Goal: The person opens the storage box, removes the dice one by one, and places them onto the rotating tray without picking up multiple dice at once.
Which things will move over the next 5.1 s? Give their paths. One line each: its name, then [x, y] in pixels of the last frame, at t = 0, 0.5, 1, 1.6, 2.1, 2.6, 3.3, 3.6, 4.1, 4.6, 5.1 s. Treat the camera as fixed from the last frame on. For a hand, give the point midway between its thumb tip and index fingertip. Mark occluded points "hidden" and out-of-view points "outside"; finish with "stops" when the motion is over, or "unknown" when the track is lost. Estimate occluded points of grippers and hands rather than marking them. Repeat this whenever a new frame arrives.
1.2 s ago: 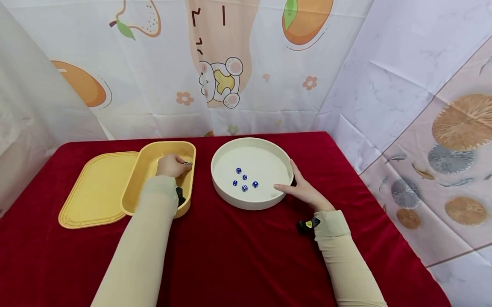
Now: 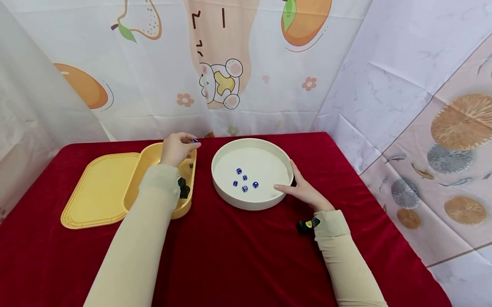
blue die with white pips: [195, 141] [212, 137] [236, 147] [259, 165] [268, 178] [269, 181] [267, 184] [267, 185] [271, 188] stops
left hand: [194, 141] [211, 138] [236, 149] [260, 168] [269, 181] [270, 185] [268, 188] [267, 189] [268, 187] [268, 168] [247, 137]

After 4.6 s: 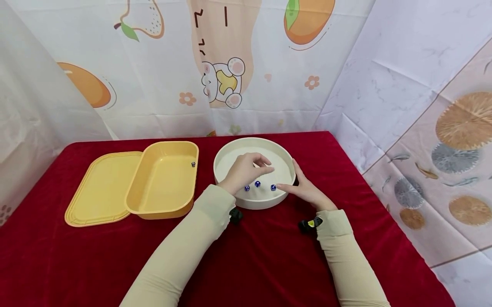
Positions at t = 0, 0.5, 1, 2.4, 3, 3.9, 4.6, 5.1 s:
blue die with white pips: [193, 165] [193, 165] [193, 165] [194, 164] [193, 165] hidden [192, 143] [214, 133]
left hand: [270, 167] [250, 136] [205, 123] [190, 164] [190, 166] [190, 163] [191, 142] [213, 135]

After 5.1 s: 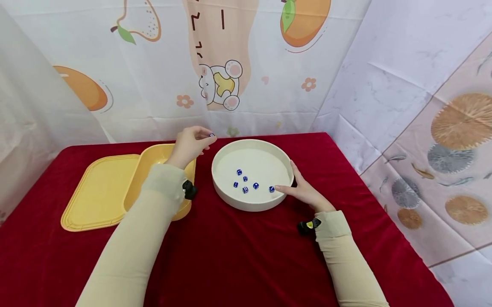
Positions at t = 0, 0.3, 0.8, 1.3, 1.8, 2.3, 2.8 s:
blue die with white pips: [211, 135] [225, 141] [245, 165] [253, 174] [260, 182] [262, 192] [261, 194]
left hand: [211, 137] [225, 144] [245, 168] [254, 177] [260, 186] [261, 196] [260, 197]

